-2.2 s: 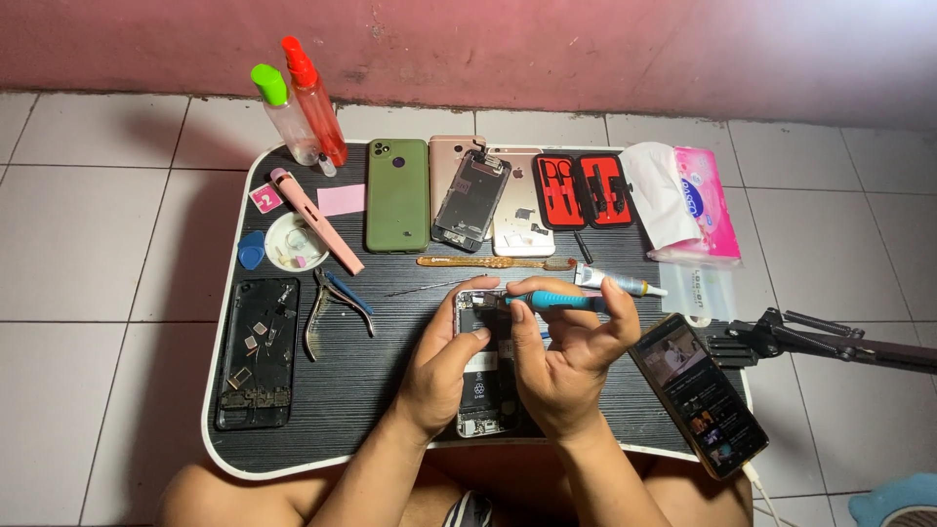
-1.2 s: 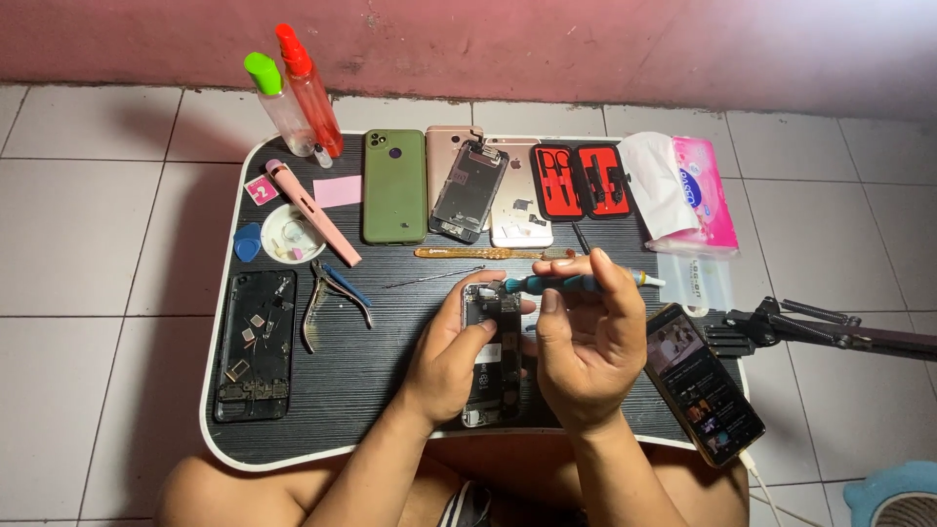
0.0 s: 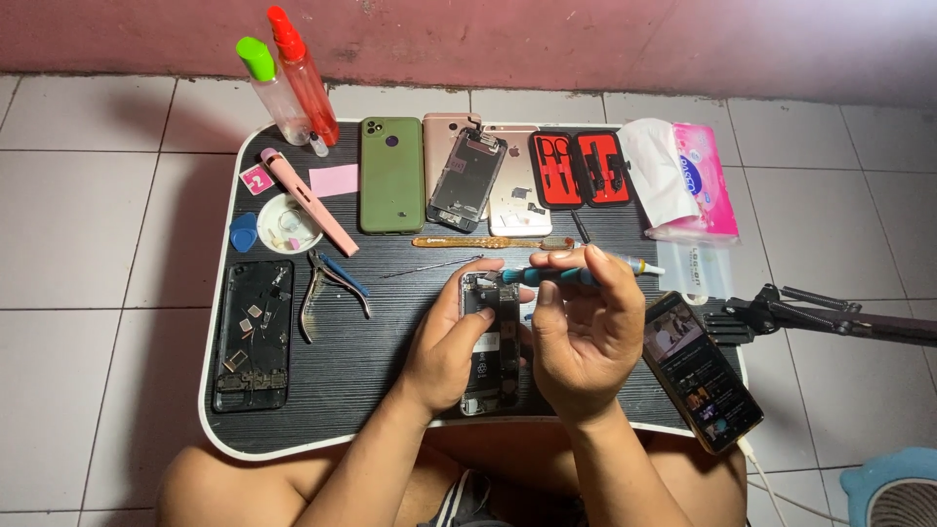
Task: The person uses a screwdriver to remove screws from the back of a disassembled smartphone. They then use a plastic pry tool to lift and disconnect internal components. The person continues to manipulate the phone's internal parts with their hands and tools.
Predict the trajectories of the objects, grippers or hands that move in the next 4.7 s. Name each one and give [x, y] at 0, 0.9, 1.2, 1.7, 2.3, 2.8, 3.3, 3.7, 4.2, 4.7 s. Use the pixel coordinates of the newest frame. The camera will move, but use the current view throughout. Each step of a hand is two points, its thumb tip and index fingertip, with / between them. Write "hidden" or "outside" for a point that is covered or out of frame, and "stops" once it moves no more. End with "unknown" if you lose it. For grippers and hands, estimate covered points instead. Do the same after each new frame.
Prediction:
opened silver iPhone with exposed battery: [489, 344] [488, 345] [467, 341] [426, 333] [417, 344] [469, 342] [473, 335] [479, 333] stops
blue screwdriver: [553, 275] [564, 283] [573, 310] [514, 338] [523, 359] [531, 377] stops
thin metal pry tool: [432, 266] [432, 266] [432, 266] [432, 266] [496, 276] [550, 284] [577, 273] [542, 288] stops
left hand: [490, 317]/[506, 265] [492, 318]/[507, 268] [459, 312]/[466, 265] [416, 310]/[411, 256] [391, 318]/[410, 260] [451, 311]/[471, 261] [460, 302]/[481, 260] [470, 295]/[493, 248] [466, 292]/[487, 251] [466, 291]/[485, 251]
right hand: [546, 288]/[593, 250] [560, 292]/[610, 264] [588, 332]/[618, 332] [544, 331]/[550, 332] [459, 268]/[461, 262] [560, 285]/[551, 271] [550, 263]/[540, 265] [506, 280]/[509, 284] stops

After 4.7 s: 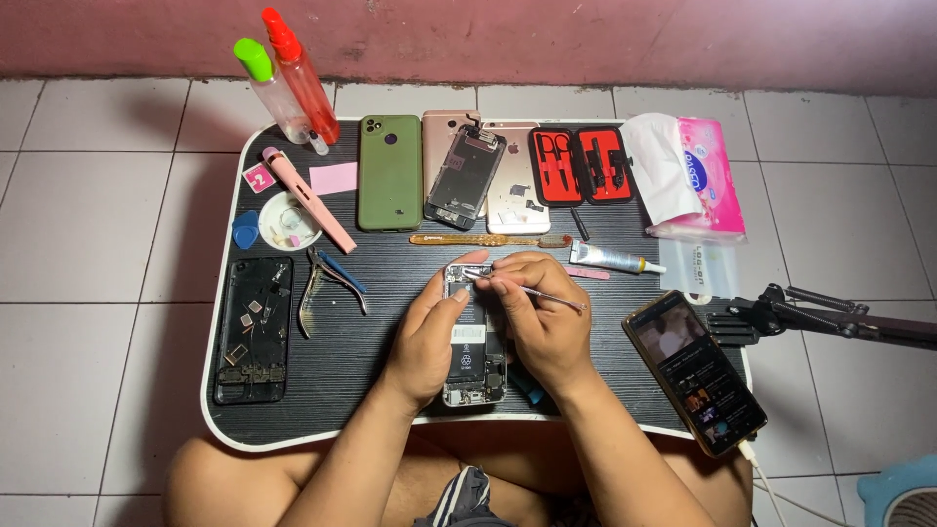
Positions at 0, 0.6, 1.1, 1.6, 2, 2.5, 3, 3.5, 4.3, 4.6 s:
opened silver iPhone with exposed battery: [474, 335] [474, 335] [464, 330] [448, 330] [458, 340] [464, 342] stops
thin metal pry tool: [530, 291] [529, 292] [560, 288] hidden hidden hidden hidden hidden hidden hidden
left hand: [459, 291]/[479, 252] [461, 293]/[481, 251] [449, 289]/[470, 252] [426, 291]/[446, 249] [441, 302]/[463, 257] [448, 286]/[465, 259] [457, 284]/[471, 259] [467, 292]/[479, 262] stops
right hand: [494, 277]/[495, 283] [493, 280]/[495, 283] [533, 272]/[539, 276] [550, 286]/[535, 278] [528, 288]/[517, 281] [488, 297]/[481, 306] [479, 302]/[476, 304] stops

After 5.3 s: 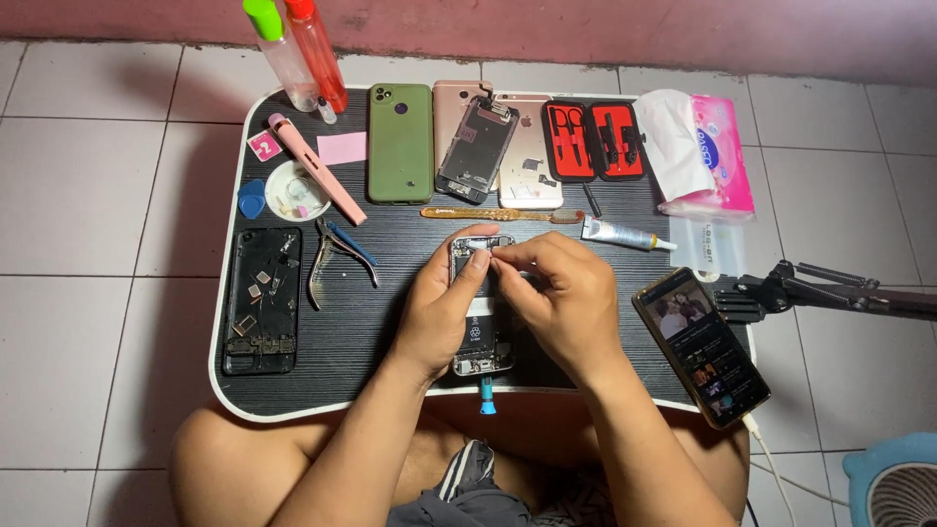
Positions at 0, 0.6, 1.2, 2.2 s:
opened silver iPhone with exposed battery: [480, 306] [481, 306] [479, 306] [479, 256]
pink tweezers: hidden hidden [505, 252] [512, 309]
left hand: [483, 249]/[495, 222] [482, 248]/[495, 222] [479, 252]/[493, 225] [427, 210]/[454, 182]
right hand: [499, 263]/[497, 258] [495, 262]/[498, 258] [510, 257]/[512, 261] [512, 277]/[528, 295]

